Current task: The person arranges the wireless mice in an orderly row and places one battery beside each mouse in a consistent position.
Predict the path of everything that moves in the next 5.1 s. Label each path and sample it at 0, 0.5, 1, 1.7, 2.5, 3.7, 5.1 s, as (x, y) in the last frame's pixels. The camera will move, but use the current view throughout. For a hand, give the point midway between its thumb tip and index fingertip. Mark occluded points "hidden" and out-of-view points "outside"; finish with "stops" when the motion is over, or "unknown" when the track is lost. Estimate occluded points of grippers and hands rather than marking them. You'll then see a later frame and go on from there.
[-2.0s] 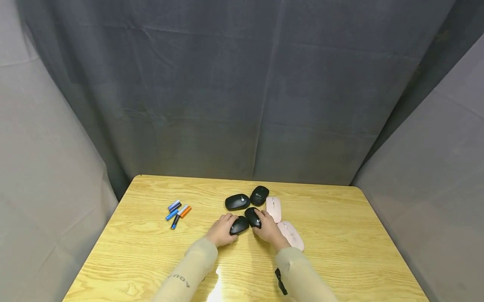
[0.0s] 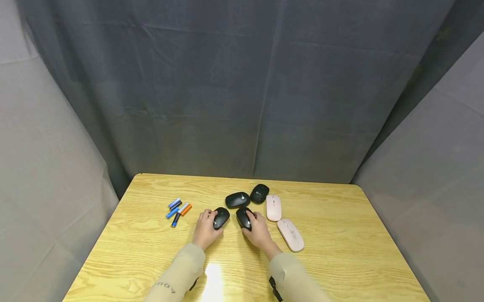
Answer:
black wireless mouse: (220, 219) (210, 219) (203, 219) (202, 221) (202, 222) (203, 222) (198, 223)
black wireless mouse: (245, 219) (237, 222) (233, 221) (232, 223) (230, 223) (228, 224) (232, 227)
left hand: (228, 218) (219, 217) (214, 217) (212, 219) (213, 219) (212, 216) (246, 197)
right hand: (251, 218) (243, 220) (239, 220) (238, 221) (235, 222) (237, 219) (293, 226)

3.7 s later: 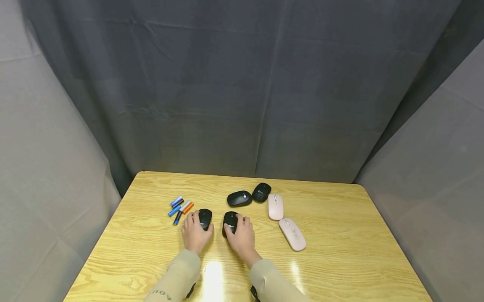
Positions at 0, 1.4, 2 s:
left hand: (213, 215) (247, 196) (251, 198)
right hand: (238, 217) (295, 225) (297, 229)

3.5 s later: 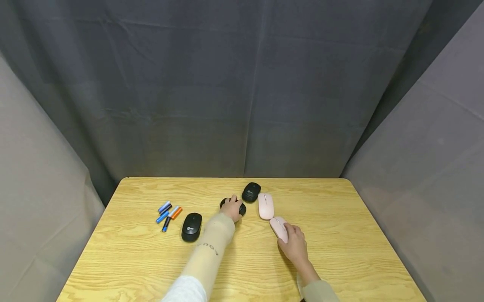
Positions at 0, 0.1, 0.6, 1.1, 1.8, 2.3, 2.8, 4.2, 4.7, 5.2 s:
black wireless mouse: hidden (234, 208) (239, 214) (246, 219) (251, 225) (249, 230) (249, 232) (231, 232) (197, 248) (180, 264)
pink wireless mouse: hidden (280, 230) (280, 230) (281, 230) (282, 231) (282, 231) (282, 231) (272, 227) (261, 227) (257, 227)

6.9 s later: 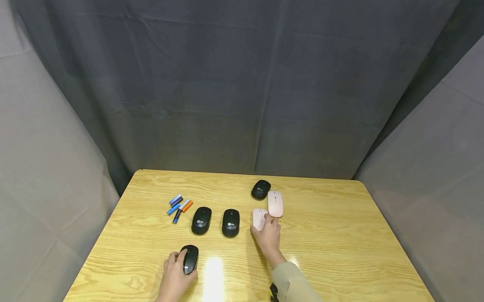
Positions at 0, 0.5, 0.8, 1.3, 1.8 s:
black wireless mouse: (188, 259) (197, 253) stops
left hand: (200, 257) (206, 246) (221, 225) (246, 197) (262, 191)
right hand: (265, 219) (272, 214) (280, 212) (285, 210) (283, 207)

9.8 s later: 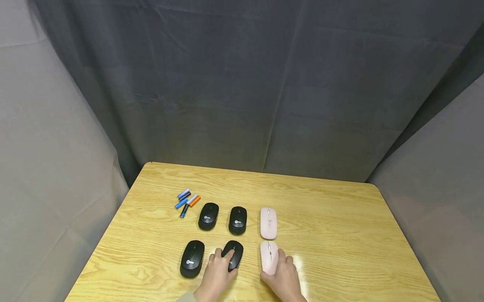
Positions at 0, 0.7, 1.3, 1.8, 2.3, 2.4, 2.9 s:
left hand: (243, 257) (245, 257) (246, 257) (235, 242) (200, 210) (196, 207) (195, 204)
right hand: (278, 258) (277, 257) (276, 258) (279, 244) (263, 222) (256, 218) (231, 209)

